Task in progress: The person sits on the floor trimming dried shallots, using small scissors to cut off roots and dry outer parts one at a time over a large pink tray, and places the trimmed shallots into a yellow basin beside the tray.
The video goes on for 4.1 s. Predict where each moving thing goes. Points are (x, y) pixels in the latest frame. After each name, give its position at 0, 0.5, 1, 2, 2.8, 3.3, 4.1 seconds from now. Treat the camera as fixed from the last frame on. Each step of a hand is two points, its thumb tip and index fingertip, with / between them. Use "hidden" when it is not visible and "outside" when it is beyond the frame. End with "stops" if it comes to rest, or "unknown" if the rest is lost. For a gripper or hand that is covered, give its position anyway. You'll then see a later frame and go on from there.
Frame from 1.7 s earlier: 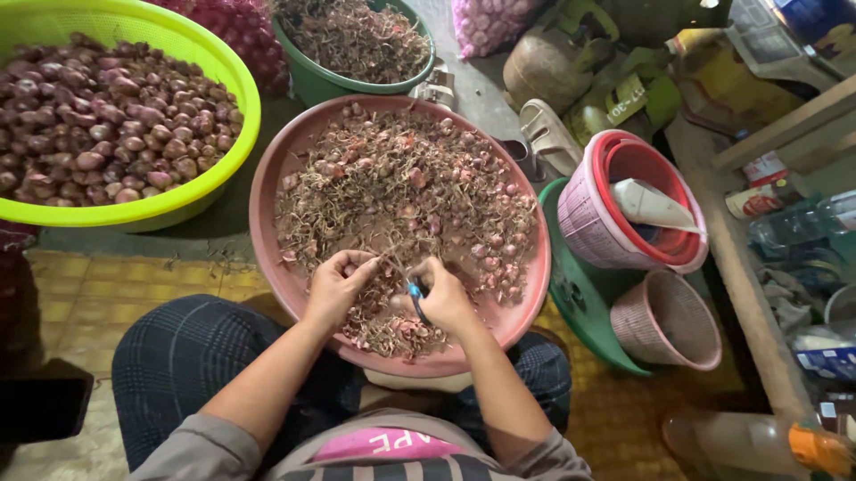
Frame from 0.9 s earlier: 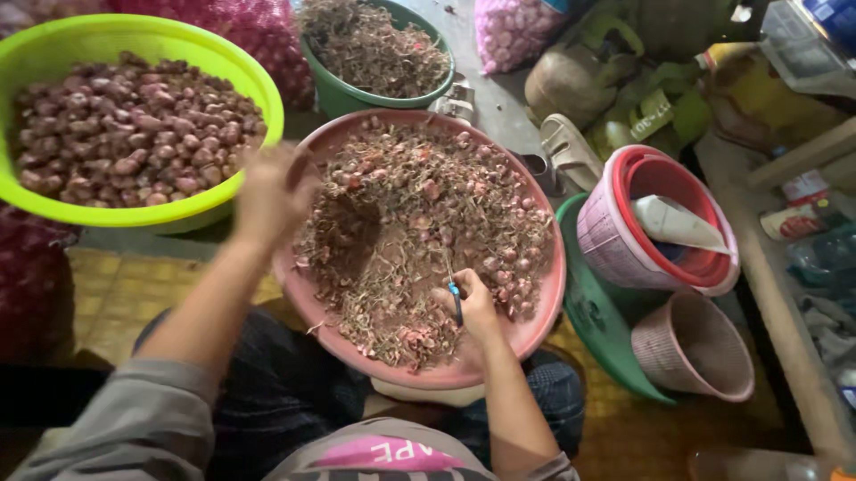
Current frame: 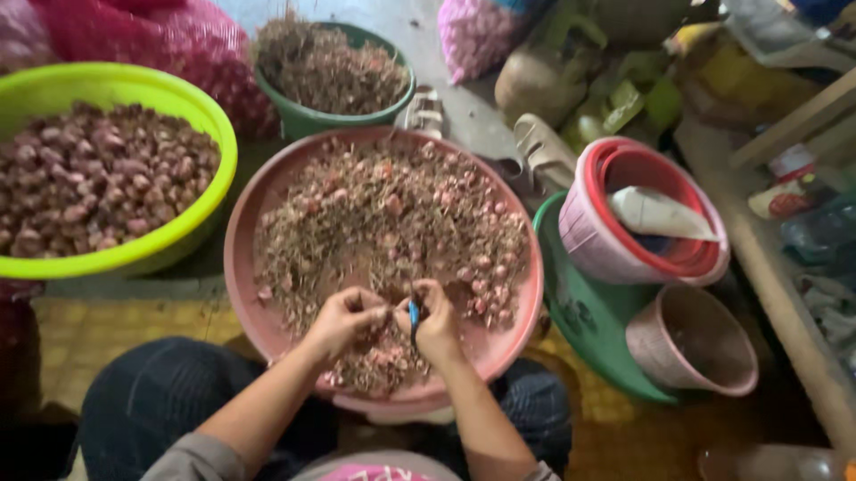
small blue and black scissors: (413, 311) (403, 326) (405, 319) (403, 325) (446, 302) (457, 301) (426, 313)
heap of dry shallot trimmings: (374, 366) (374, 366) (374, 366) (374, 366) (366, 329) (281, 291) (295, 321)
left hand: (382, 309)/(379, 307) (374, 312)/(369, 308) (379, 315)/(378, 311) (371, 305)/(370, 305) (394, 363)/(410, 332) (346, 309)/(341, 280) (410, 314)/(405, 312)
right hand: (398, 307)/(414, 289) (385, 338)/(402, 319) (387, 318)/(400, 295) (386, 337)/(404, 319) (424, 299)/(440, 288) (434, 302)/(449, 291) (408, 315)/(421, 291)

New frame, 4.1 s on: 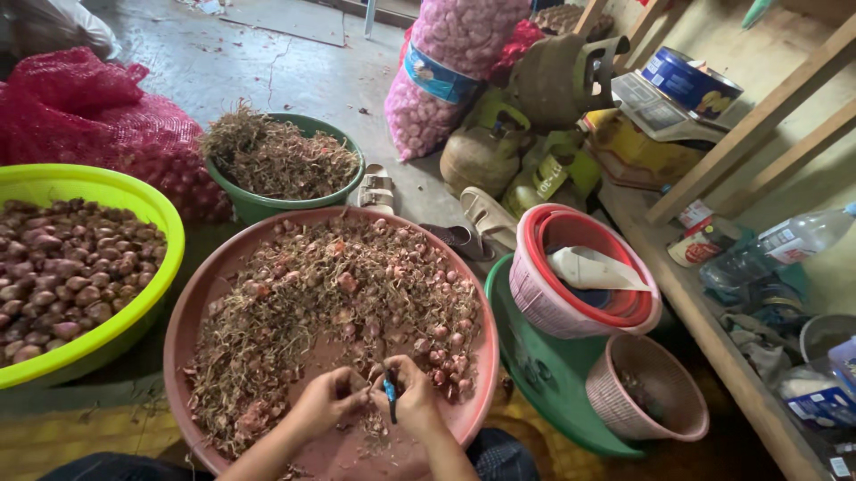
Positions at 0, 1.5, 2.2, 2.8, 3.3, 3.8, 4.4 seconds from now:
small blue and black scissors: (389, 389) (383, 394) (415, 373) (412, 371) (410, 374) (387, 397) (404, 376)
small purple shallot: hidden hidden hidden hidden (371, 372) (364, 380) (369, 392)
left hand: (372, 391)/(367, 390) (349, 395)/(348, 391) (357, 351)/(360, 336) (386, 366)/(386, 345) (362, 376)/(362, 368) (356, 381)/(354, 375) (362, 395)/(365, 382)
right hand: (371, 393)/(383, 365) (363, 401)/(376, 373) (395, 376)/(411, 356) (390, 371)/(406, 349) (386, 383)/(402, 361) (370, 408)/(386, 390) (379, 383)/(390, 363)

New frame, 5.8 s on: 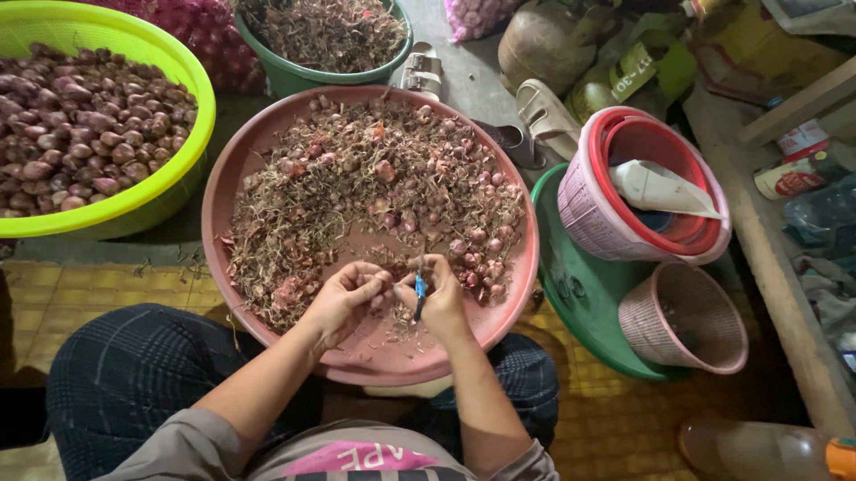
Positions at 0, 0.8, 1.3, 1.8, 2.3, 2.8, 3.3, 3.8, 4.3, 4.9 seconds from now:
small blue and black scissors: (420, 286) (416, 286) (454, 273) (436, 281) (408, 301) (414, 287) (424, 278) (402, 300) (432, 283) (440, 282)
small purple shallot: hidden hidden hidden (407, 279) (386, 274) (371, 266) (379, 281) (369, 278) hidden hidden
left hand: (374, 278)/(376, 272) (383, 286)/(379, 278) (414, 245)/(421, 238) (408, 282)/(410, 282) (384, 276)/(391, 273) (371, 271)/(377, 268) (374, 281)/(375, 275) (371, 280)/(368, 273) (194, 130)/(89, 88) (407, 281)/(402, 275)
right hand: (394, 291)/(411, 269) (402, 286)/(416, 264) (434, 270)/(454, 257) (416, 279)/(431, 257) (392, 307)/(410, 282) (392, 297)/(411, 278) (399, 284)/(418, 265) (386, 313)/(401, 297) (411, 285)/(426, 274) (416, 287)/(433, 262)

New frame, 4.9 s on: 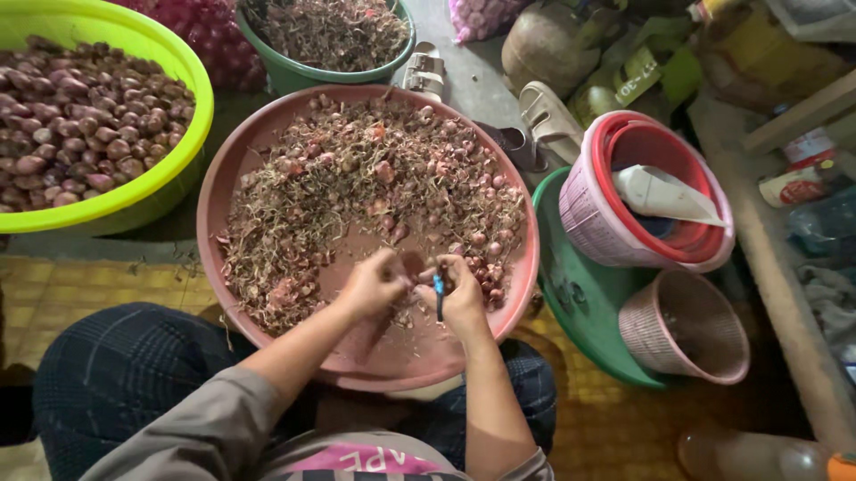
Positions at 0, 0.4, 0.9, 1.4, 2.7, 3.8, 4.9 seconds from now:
small blue and black scissors: (439, 285) (427, 282) (407, 304) (401, 300) (416, 295) (435, 280) (410, 293)
small purple shallot: (404, 282) (389, 283) (380, 281) (363, 265) (381, 267) hidden hidden
left hand: (405, 283)/(401, 276) (378, 275)/(379, 270) (377, 282)/(371, 277) (357, 263)/(355, 256) (385, 267)/(378, 261) (395, 241)/(402, 232) (385, 262)/(387, 267)
right hand: (414, 289)/(432, 264) (403, 286)/(422, 265) (395, 317)/(409, 300) (379, 311)/(402, 287) (396, 305)/(415, 288) (414, 280)/(433, 270) (390, 303)/(414, 281)

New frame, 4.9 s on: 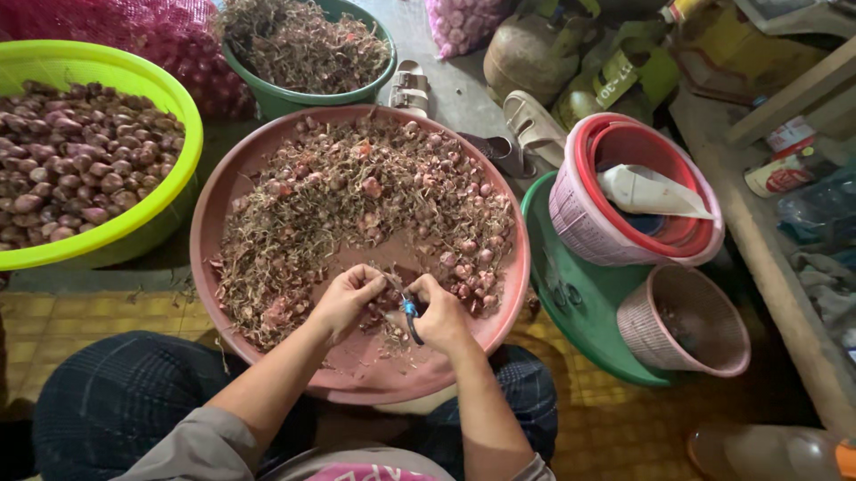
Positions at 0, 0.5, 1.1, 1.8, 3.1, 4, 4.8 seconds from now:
small blue and black scissors: (408, 306) (410, 305) (414, 303) (403, 313) (432, 295) (418, 294) (411, 296)
small purple shallot: (384, 279) (375, 282) (365, 275) (371, 291) hidden hidden hidden
small purple shallot: hidden hidden hidden hidden hidden (395, 294) (380, 282)
left hand: (382, 277)/(384, 282) (373, 280)/(379, 278) (362, 275)/(363, 263) (369, 288)/(369, 286) (386, 227)/(384, 228) (403, 287)/(405, 289) (377, 285)/(386, 283)
right hand: (388, 317)/(411, 293) (391, 312)/(409, 297) (393, 315)/(409, 298) (386, 324)/(399, 311) (411, 294)/(424, 286) (401, 293)/(411, 274) (388, 294)/(403, 266)

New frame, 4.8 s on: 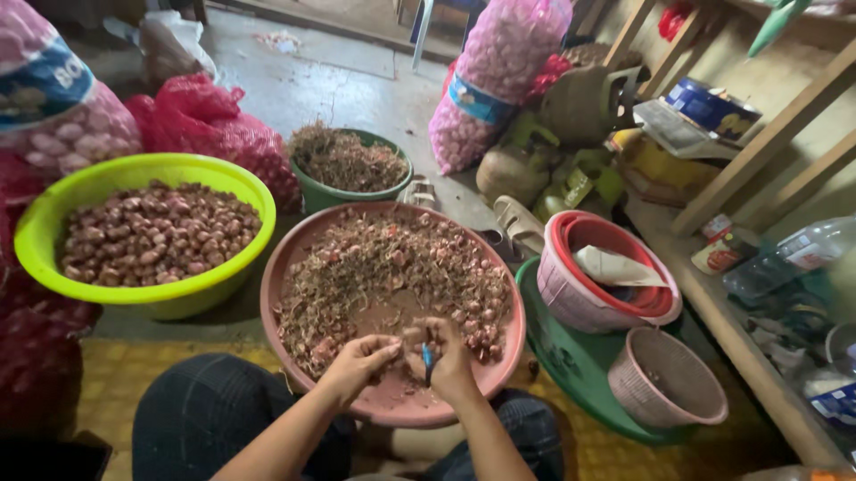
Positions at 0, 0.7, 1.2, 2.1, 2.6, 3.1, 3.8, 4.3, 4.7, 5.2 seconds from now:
small blue and black scissors: (427, 355) (418, 366) (414, 376) (424, 370) (463, 361) (499, 358) (499, 355) (440, 367) (438, 363) (433, 380)
small purple shallot: (399, 345) (400, 358) (391, 370) (399, 350) (368, 317) hidden hidden hidden hidden hidden
small purple shallot: hidden hidden hidden hidden hidden hidden hidden (418, 372) (419, 364) (411, 349)
left hand: (397, 346)/(404, 347) (400, 354)/(407, 359) (398, 365)/(403, 375) (404, 349)/(406, 341) (367, 323)/(369, 315) (343, 319)/(328, 290) (412, 396)/(416, 386) (426, 371)/(424, 361) (418, 358)/(418, 357) (408, 353)/(406, 355)
right hand: (406, 354)/(420, 328) (406, 367)/(407, 338) (406, 370)/(403, 348) (413, 371)/(429, 359) (446, 363)/(460, 349) (491, 355)/(496, 338) (489, 351)/(499, 333) (423, 364)/(435, 346) (421, 362)/(434, 348) (415, 387)/(435, 368)

